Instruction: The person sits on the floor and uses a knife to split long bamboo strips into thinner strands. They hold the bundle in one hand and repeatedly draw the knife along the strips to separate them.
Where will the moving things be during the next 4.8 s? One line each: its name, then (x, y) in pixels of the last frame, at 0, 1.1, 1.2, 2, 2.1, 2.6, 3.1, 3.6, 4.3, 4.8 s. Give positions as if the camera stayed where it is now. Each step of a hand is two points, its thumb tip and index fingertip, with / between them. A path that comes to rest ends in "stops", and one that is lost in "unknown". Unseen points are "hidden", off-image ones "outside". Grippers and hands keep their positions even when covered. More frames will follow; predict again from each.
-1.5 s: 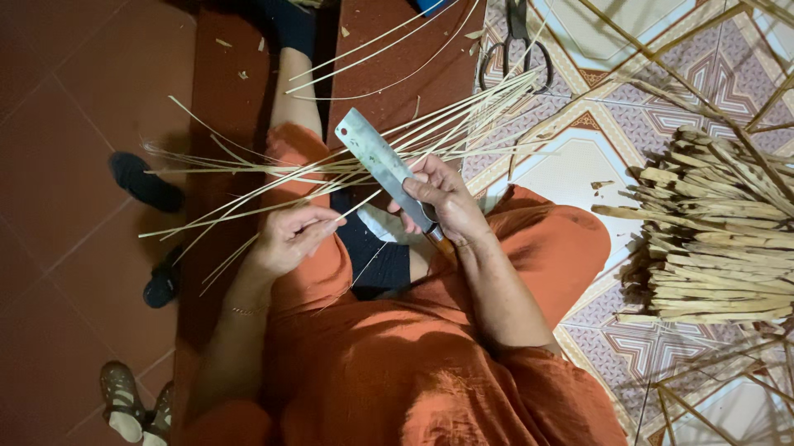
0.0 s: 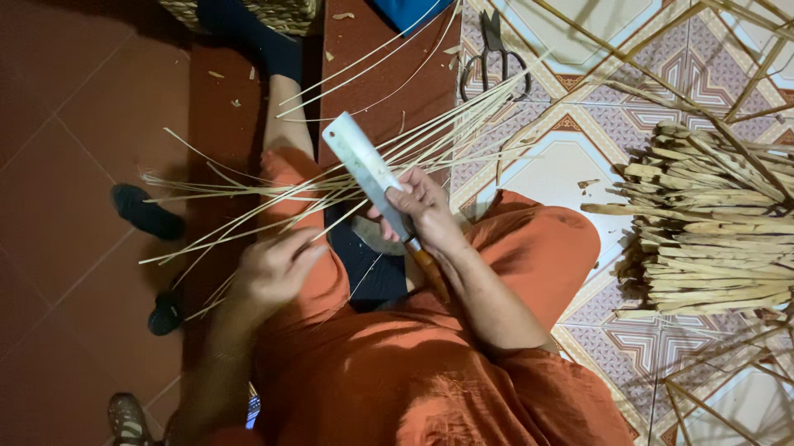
cleaver knife with wooden handle: (383, 195) (412, 170) (412, 171) (389, 192) (389, 191) (406, 178) (424, 168) (469, 149) (366, 214) (363, 213)
long thin bamboo strip: (354, 208) (345, 215) (338, 219) (370, 205) (368, 206) (347, 223) (316, 244) (293, 221) (387, 178) (399, 161)
left hand: (314, 251)/(318, 237) (294, 251)/(300, 251) (288, 253)/(294, 253) (339, 235)/(348, 231) (332, 241)/(340, 237) (299, 262)/(305, 257) (276, 275)/(282, 269) (259, 261)/(269, 258) (351, 214)/(358, 220) (351, 222)/(359, 220)
right hand: (391, 190)/(391, 186) (423, 171)/(425, 168) (423, 170)/(425, 167) (399, 189)/(398, 187) (402, 187)/(401, 184) (418, 178)/(415, 170) (435, 168)/(437, 163) (477, 143)/(475, 143) (374, 210)/(370, 202) (374, 210)/(372, 205)

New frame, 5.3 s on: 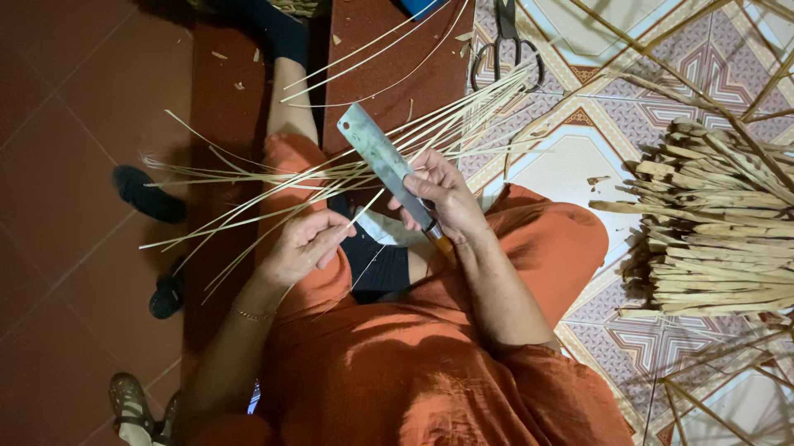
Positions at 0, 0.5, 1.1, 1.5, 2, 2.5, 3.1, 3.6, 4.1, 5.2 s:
cleaver knife with wooden handle: (396, 180) (418, 164) (372, 200) (394, 179) (419, 161) (400, 178) (438, 152) (369, 205) (370, 200) (409, 165)
long thin bamboo strip: (377, 196) (357, 215) (397, 167) (370, 199) (350, 219) (338, 209) (349, 210) (398, 164) (403, 163) (359, 207)
left hand: (343, 231)/(350, 236) (319, 249)/(327, 256) (351, 222)/(358, 219) (334, 239)/(339, 236) (314, 254)/(318, 257) (321, 231)/(326, 234) (320, 233)/(329, 230) (347, 218)/(355, 213) (344, 221)/(352, 223) (313, 254)/(320, 253)
right hand: (407, 177)/(407, 172) (428, 166)/(431, 157) (381, 199)/(381, 191) (406, 178)/(407, 172) (433, 159)/(435, 154) (412, 176)/(403, 155) (446, 150)/(446, 142) (379, 200)/(375, 191) (381, 196)/(382, 190) (420, 166)/(425, 156)

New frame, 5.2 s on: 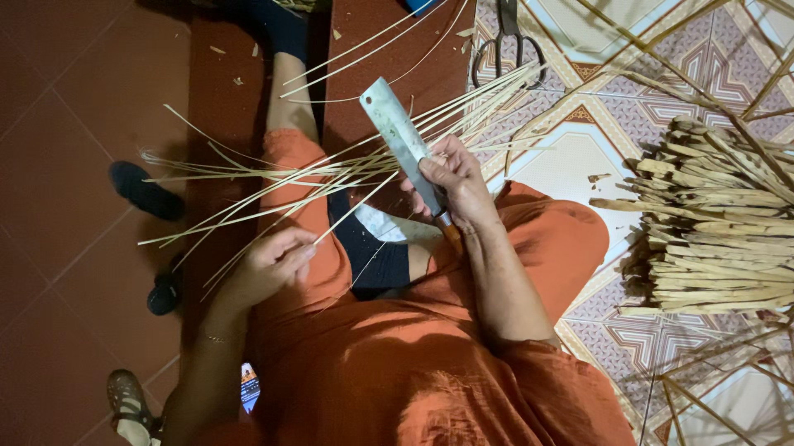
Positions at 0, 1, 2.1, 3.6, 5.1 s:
cleaver knife with wooden handle: (411, 161) (412, 165) (401, 175) (412, 173) (354, 211)
long thin bamboo strip: (360, 203) (359, 209) (373, 197) (262, 183) (387, 164)
left hand: (313, 250)/(320, 248) (314, 246)/(319, 253) (323, 238)/(331, 244) (318, 168)/(330, 152) (332, 243)/(334, 239)
right hand: (422, 162)/(427, 152) (425, 166)/(427, 157) (415, 171)/(418, 164) (418, 161)/(412, 144) (365, 208)/(363, 207)

